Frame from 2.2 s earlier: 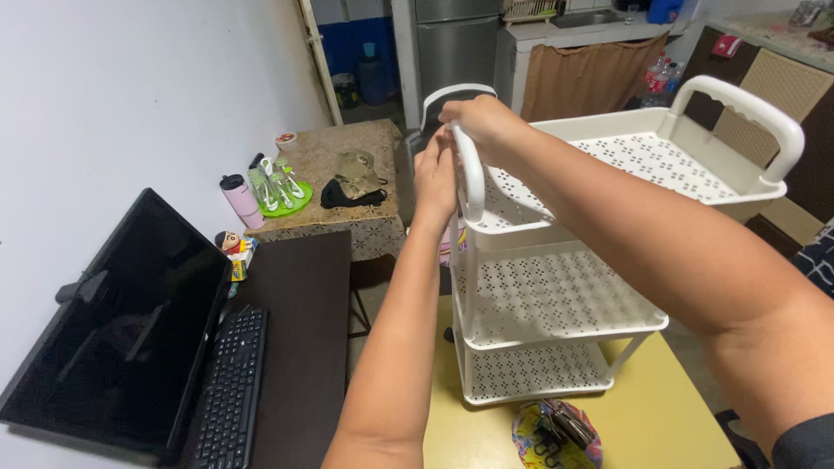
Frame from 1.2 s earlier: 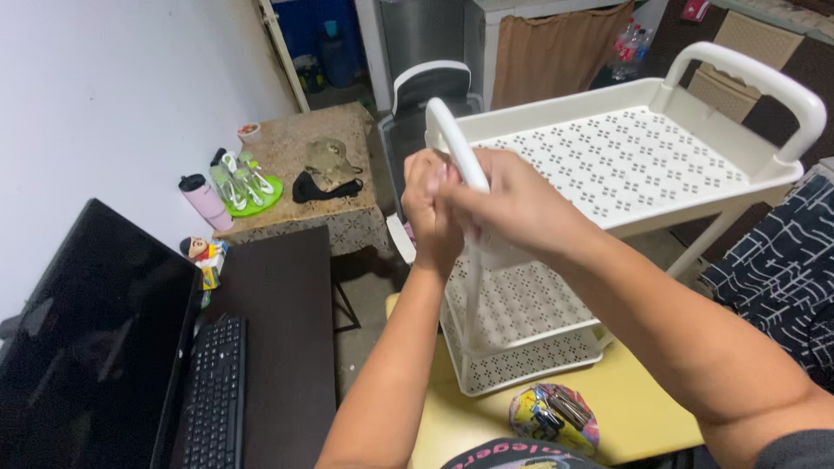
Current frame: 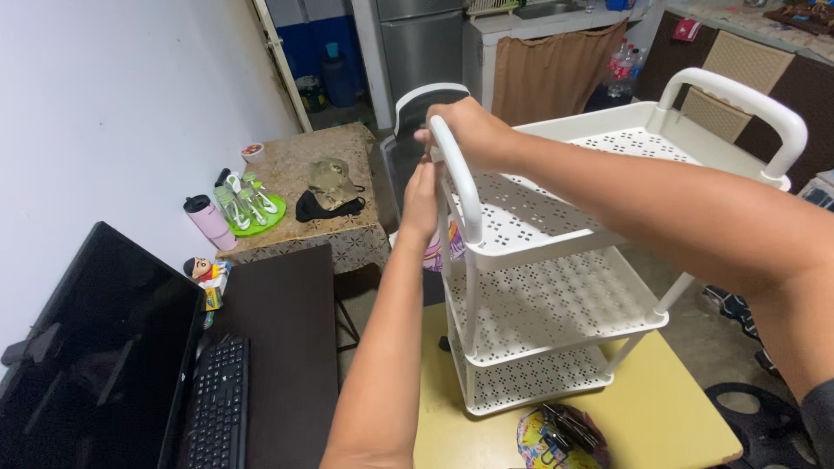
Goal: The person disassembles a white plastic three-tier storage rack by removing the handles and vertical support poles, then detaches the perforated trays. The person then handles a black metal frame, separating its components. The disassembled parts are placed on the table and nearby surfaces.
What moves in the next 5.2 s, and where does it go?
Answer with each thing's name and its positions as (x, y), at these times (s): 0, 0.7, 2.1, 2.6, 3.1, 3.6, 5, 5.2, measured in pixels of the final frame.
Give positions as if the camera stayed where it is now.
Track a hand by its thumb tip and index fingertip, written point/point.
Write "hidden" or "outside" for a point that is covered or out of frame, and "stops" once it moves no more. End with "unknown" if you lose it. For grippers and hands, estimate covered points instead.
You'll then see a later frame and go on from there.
white plastic handle: (457, 169) (458, 126) hidden (622, 410) stops
left hand: (427, 163)/(446, 152) (537, 174)/(492, 113) (763, 417)/(772, 405) (749, 136)/(729, 127) (707, 185)/(678, 176) (710, 171)/(697, 166) (742, 349)/(734, 329) (831, 201)/(807, 158)
right hand: (421, 139)/(438, 136) (540, 113)/(543, 117) (662, 400)/(658, 409) outside/(752, 99) (705, 111)/(695, 94) (777, 69)/(775, 70) (718, 331)/(708, 324) outside

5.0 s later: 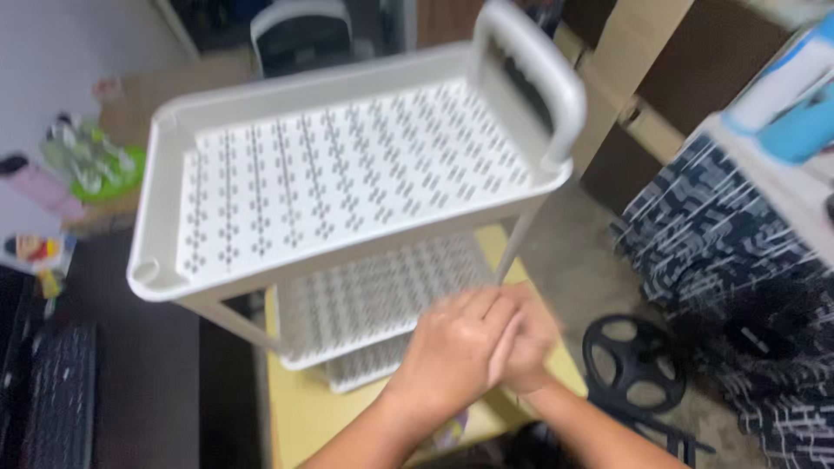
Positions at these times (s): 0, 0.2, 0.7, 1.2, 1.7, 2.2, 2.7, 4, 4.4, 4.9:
white plastic handle: (537, 65) (537, 65) outside (633, 55) (485, 312) (474, 324) (463, 337) stops
white perforated tray: (349, 176) (349, 176) (349, 176) (349, 176) (349, 176) (349, 176) (349, 176) (349, 124) (338, 121) (302, 120)
left hand: (499, 336)/(498, 315) (556, 192)/(533, 139) (553, 140)/(521, 142) (583, 179)/(579, 133) (491, 344)/(493, 324) (362, 297)/(345, 279) (111, 297)/(158, 275) (140, 140)/(184, 132) (130, 131)/(169, 127) (70, 123)/(95, 102)
right hand: (499, 308)/(496, 299) (620, 124)/(615, 100) outside (634, 84)/(631, 74) (489, 335)/(498, 328) (412, 345)/(411, 339) (47, 324)/(60, 283) (83, 143)/(141, 134) (100, 125)/(129, 110) (74, 122)/(115, 112)

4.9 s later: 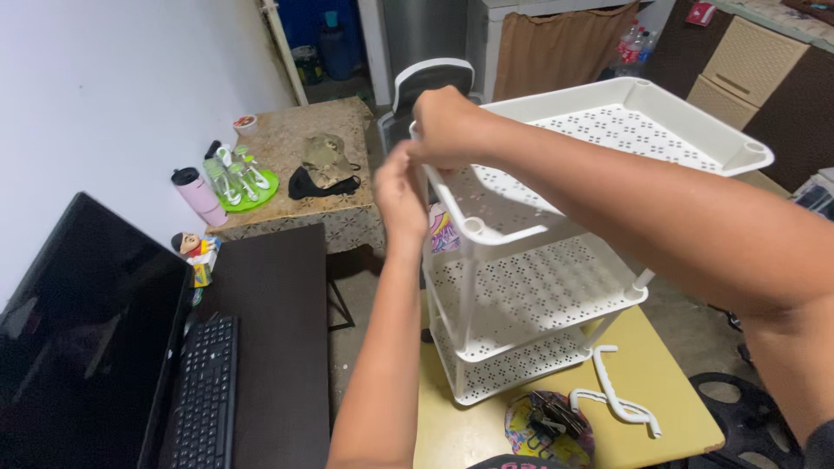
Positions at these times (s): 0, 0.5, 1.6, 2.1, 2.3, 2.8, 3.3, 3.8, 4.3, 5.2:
white perforated tray: (586, 156) (625, 172) (619, 182) (619, 188) (614, 184) (509, 183) (553, 163) (670, 117) (338, 265) (262, 364)
left hand: (398, 150)/(410, 137) (792, 220)/(790, 184) (799, 188)/(765, 196) (813, 178)/(776, 191) outside/(791, 202) (646, 137)/(621, 137) (643, 80)/(623, 76) (715, 65)/(689, 51) (268, 295)/(165, 304) (318, 360)/(321, 361)
right hand: (414, 149)/(432, 144) (817, 72)/(798, 88) (731, 198)/(682, 191) (689, 167)/(664, 162) (656, 134)/(628, 134) (601, 129)/(577, 129) (622, 120)/(604, 119) (754, 145)/(729, 89) (485, 223)/(495, 151) (357, 336)/(360, 333)

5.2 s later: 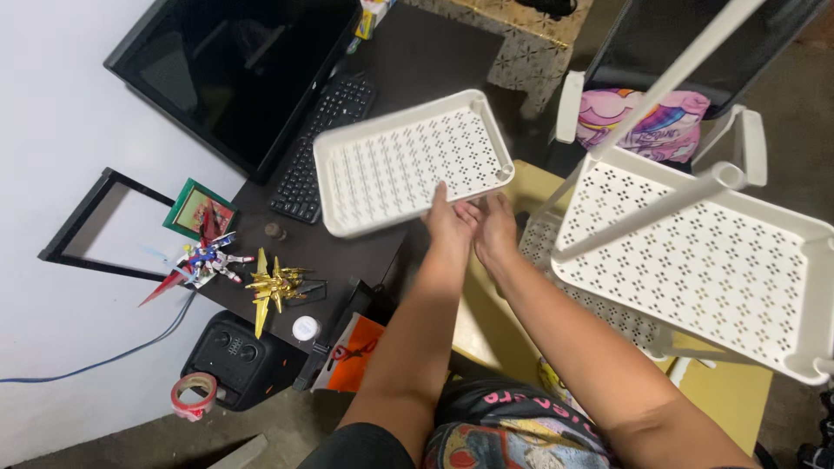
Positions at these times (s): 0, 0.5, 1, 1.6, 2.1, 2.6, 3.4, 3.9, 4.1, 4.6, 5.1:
white perforated tray: (410, 163) (398, 194) (405, 183) stops
white support pole: (645, 219) (645, 219) (645, 219) (654, 189) (657, 175) (638, 205) (692, 142) (697, 52) (800, 35) (472, 92) (402, 207)
left hand: (441, 186)/(442, 187) (432, 203)/(433, 208) (439, 196)/(446, 196) (618, 245)/(602, 194) (582, 240)/(573, 206) (569, 232)/(561, 211) (564, 243)/(558, 218) (597, 172)/(581, 122) (622, 138)/(620, 96) (469, 155)/(464, 143) (397, 221)/(390, 215)
right hand: (493, 192)/(492, 189) (472, 222)/(482, 213) (478, 255)/(480, 239) (606, 216)/(611, 206) (600, 188)/(597, 228) (596, 220)/(585, 238) (603, 185)/(611, 213) (615, 86)/(645, 85) (706, 97)/(702, 85) (617, 156)/(635, 129) (635, 143)/(669, 122)

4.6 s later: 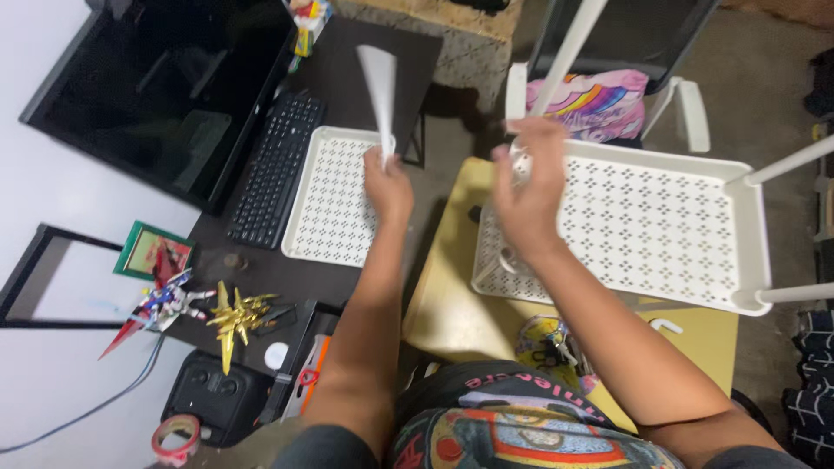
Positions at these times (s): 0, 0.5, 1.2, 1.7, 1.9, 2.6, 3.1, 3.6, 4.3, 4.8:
white support pole: (382, 104) (350, 222) stops
white support pole: (567, 55) (567, 55) (582, 40) (567, 63) (562, 63) (574, 65) (558, 40) (482, 61) (371, 160) (324, 201)
left hand: (394, 165)/(387, 154) (347, 237)/(340, 231) (543, 157)/(536, 116) (518, 170)/(518, 128) (517, 166)/(516, 129) (518, 163)/(511, 127) (519, 168)/(518, 128) (440, 156)/(434, 143) (399, 178)/(376, 166) (778, 299)/(812, 248)
right hand: (503, 153)/(511, 126) (527, 137)/(553, 113) (542, 69)/(537, 80) (517, 88)/(521, 99) (507, 76)/(513, 104) (501, 94)/(526, 109) (513, 69)/(528, 107) (463, 109)/(459, 117) (452, 181)/(462, 155) outside

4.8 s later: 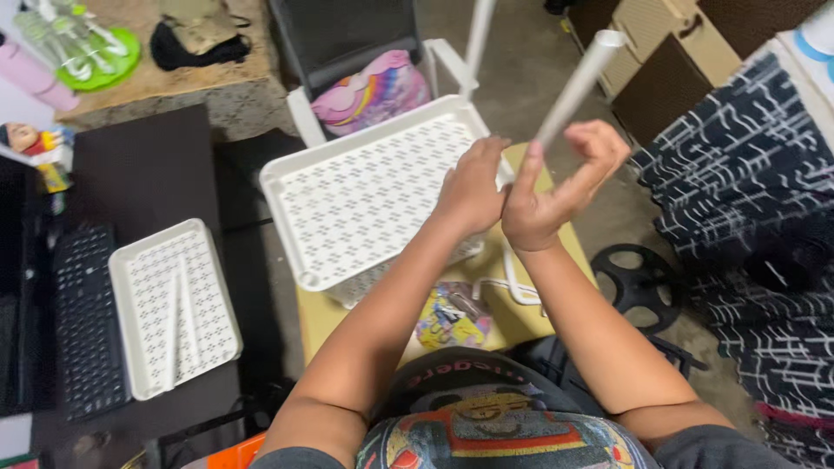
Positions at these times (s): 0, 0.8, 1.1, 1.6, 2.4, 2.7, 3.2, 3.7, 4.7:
white support pole: (568, 102) (582, 113) (572, 102) (569, 82) (599, 83) (406, 105) (185, 304) (195, 306) (222, 311)
white support pole: (477, 42) (477, 42) (477, 42) (477, 42) (477, 42) (477, 42) (477, 42) (477, 42) (493, 16)
left hand: (508, 183)/(503, 133) (535, 178)/(532, 157) (527, 185)/(522, 170) (532, 189)/(523, 174) (538, 198)/(516, 161) (391, 192)/(381, 174) (218, 326)/(207, 330) (238, 196)/(220, 171) (466, 164)/(442, 114)
right hand: (532, 139)/(560, 124) (532, 141)/(541, 151) (524, 113)/(543, 144) (520, 120)/(531, 150) (537, 99)/(514, 128) (370, 159)/(356, 166) (215, 342)/(205, 311) (307, 180)/(307, 180) (466, 29)/(473, 52)

